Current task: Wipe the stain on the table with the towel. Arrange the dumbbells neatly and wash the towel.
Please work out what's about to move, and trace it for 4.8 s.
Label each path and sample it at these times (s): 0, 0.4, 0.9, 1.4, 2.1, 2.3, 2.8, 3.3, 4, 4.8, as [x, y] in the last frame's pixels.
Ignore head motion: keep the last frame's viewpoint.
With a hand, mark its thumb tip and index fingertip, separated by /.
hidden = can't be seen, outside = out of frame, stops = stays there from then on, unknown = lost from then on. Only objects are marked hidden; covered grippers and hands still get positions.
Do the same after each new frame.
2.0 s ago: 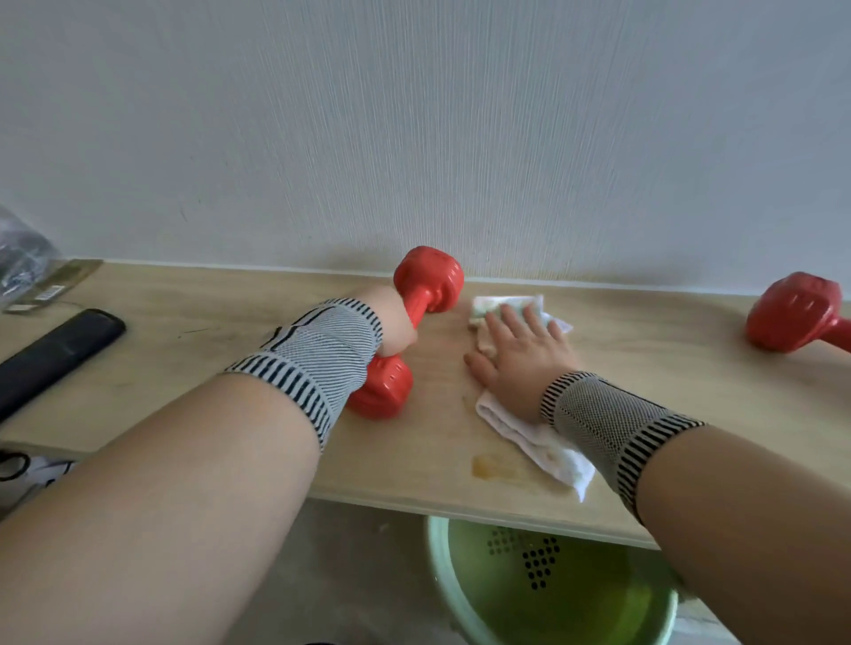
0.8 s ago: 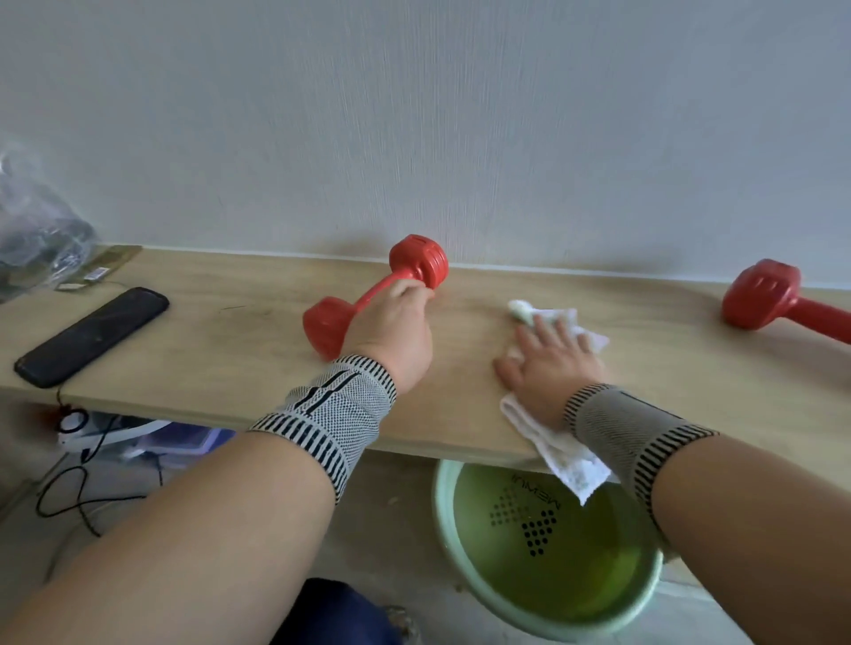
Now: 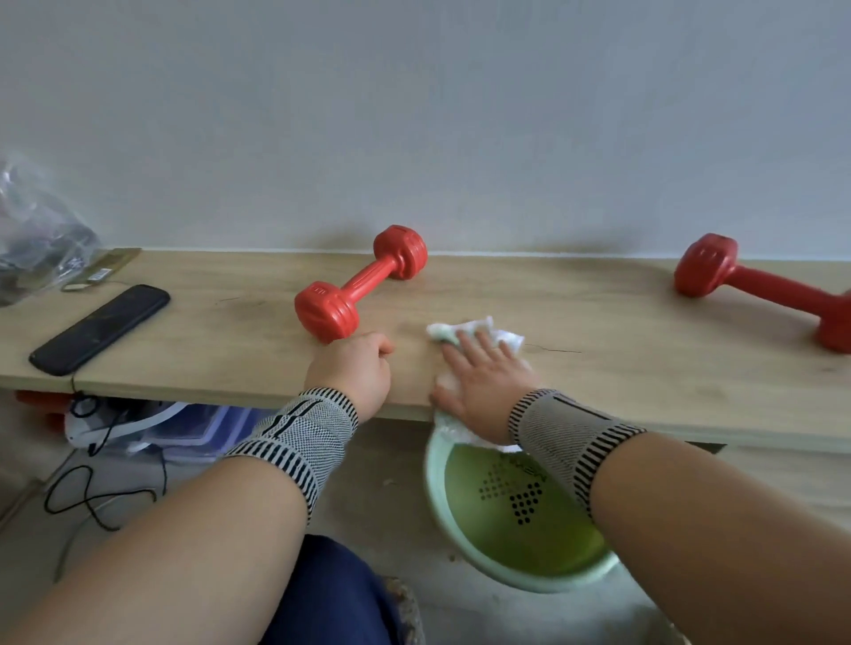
red dumbbell: [366, 281] [366, 281] [372, 274] [517, 275] [567, 255] [569, 254] [567, 255] [567, 255] [567, 255] hidden
red dumbbell: [777, 290] [777, 290] [777, 290] [774, 302] [747, 323] [721, 334] [567, 312] [559, 308] [555, 293] [555, 293]
white and green towel: [476, 383] [567, 400] [522, 383] [717, 374] [717, 374] [717, 374] [717, 374] [717, 374] [586, 451] [521, 513]
left hand: [376, 350]/[389, 342] [448, 331]/[447, 307] [361, 312]/[353, 291] [488, 301]/[506, 264] [508, 292]/[542, 236] [513, 291]/[505, 235] [528, 288]/[522, 310] [528, 277]/[520, 297] [607, 434]/[601, 421] [498, 485]/[488, 463]
right hand: [433, 387]/[444, 335] [518, 369]/[561, 328] [526, 304]/[529, 325] [698, 305]/[722, 270] [760, 316]/[791, 306] [721, 324]/[759, 309] [585, 315]/[579, 292] [570, 310]/[572, 270] [596, 390]/[608, 390] [568, 495]/[571, 479]

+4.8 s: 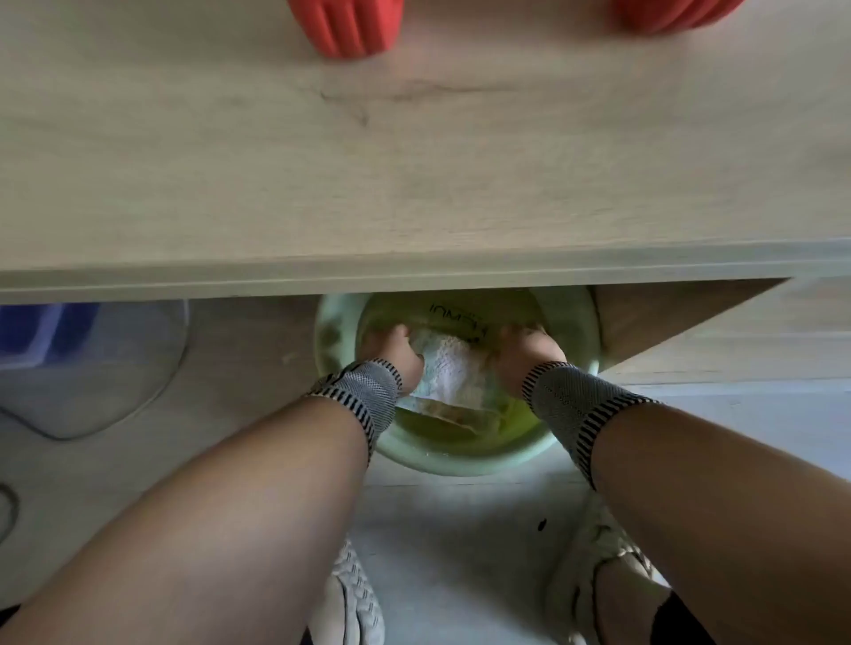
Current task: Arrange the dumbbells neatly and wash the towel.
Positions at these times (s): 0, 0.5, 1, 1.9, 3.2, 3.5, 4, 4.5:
left hand: [416, 353]/[405, 324] [444, 349]/[432, 358] [427, 356]/[419, 366] [460, 341]/[466, 362] [438, 343]/[431, 356] [454, 332]/[463, 355] [445, 344]/[435, 358] [439, 356]/[437, 360]
right hand: [508, 354]/[515, 331] [454, 357]/[458, 367] [477, 376]/[477, 378] [455, 334]/[448, 354] [471, 367]/[478, 371] [441, 317]/[438, 348] [470, 352]/[472, 353] [466, 372]/[471, 370]

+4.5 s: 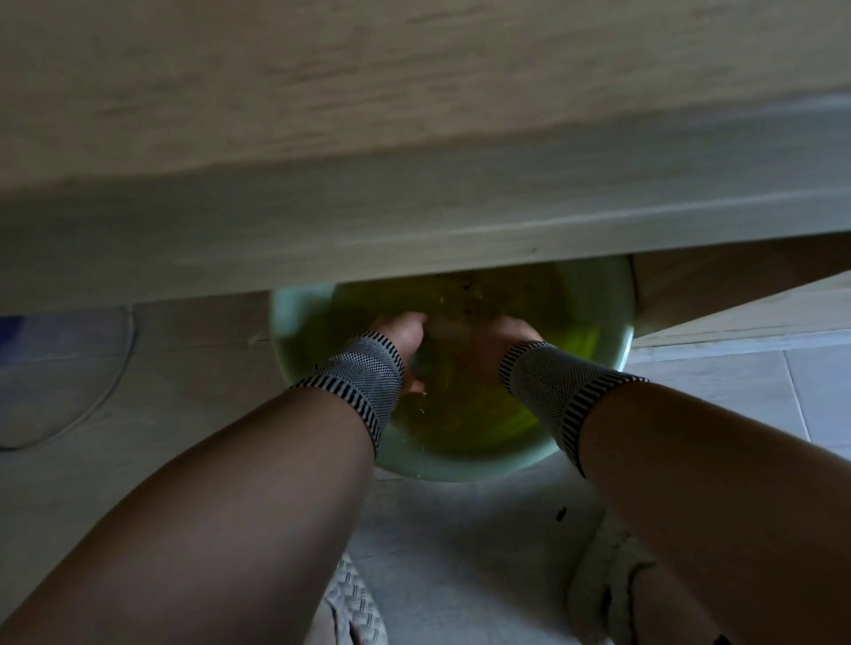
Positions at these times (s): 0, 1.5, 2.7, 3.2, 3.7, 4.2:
white and green towel: [452, 332] [454, 304] [473, 305] [462, 305] [473, 315] [469, 313]
left hand: [431, 327]/[429, 330] [472, 366]/[473, 360] [478, 325]/[466, 343] [462, 308]/[450, 294] [487, 359]/[462, 348] [448, 308]/[455, 317]
right hand: [464, 345]/[471, 340] [459, 315]/[442, 253] [483, 283]/[488, 288] [449, 331]/[462, 300] [463, 290]/[451, 262] [473, 323]/[480, 325]

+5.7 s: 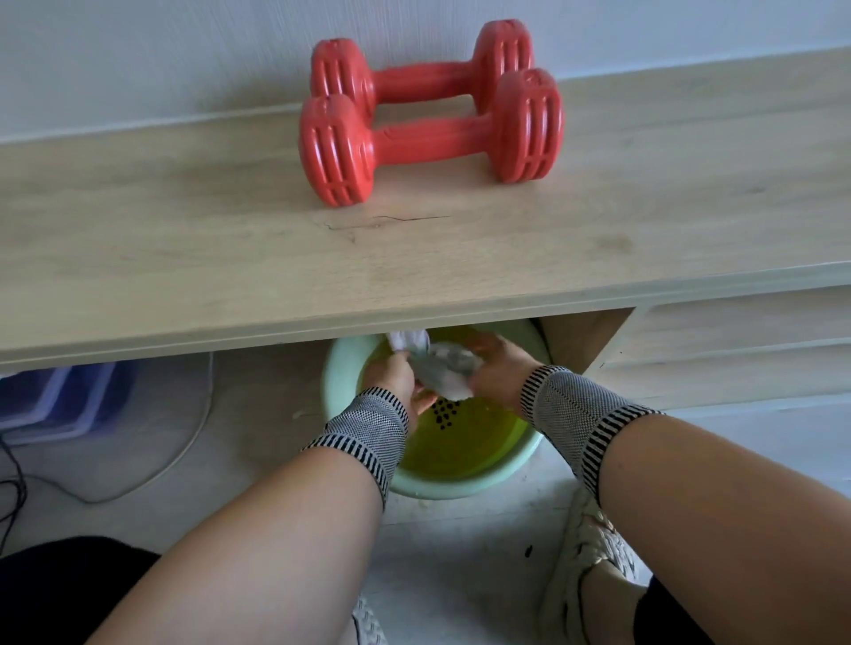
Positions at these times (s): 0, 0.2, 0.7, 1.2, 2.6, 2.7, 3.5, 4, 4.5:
white and green towel: [440, 364] [437, 371] [449, 393] [465, 390] [436, 398] [441, 407] [479, 381] [545, 439] [531, 439]
left hand: [410, 357]/[420, 360] [429, 343]/[429, 344] [421, 384]/[438, 363] [413, 349]/[419, 357] [415, 339]/[423, 367] [427, 372]/[435, 382] [440, 377]/[443, 379] [519, 437]/[510, 411] [494, 428]/[497, 412]
right hand: [457, 387]/[464, 349] [444, 390]/[467, 347] [449, 375]/[454, 374] [479, 368]/[478, 372] [448, 349]/[447, 348] [446, 352]/[455, 357] [491, 399]/[497, 384] [574, 460]/[601, 422] [574, 448]/[537, 416]

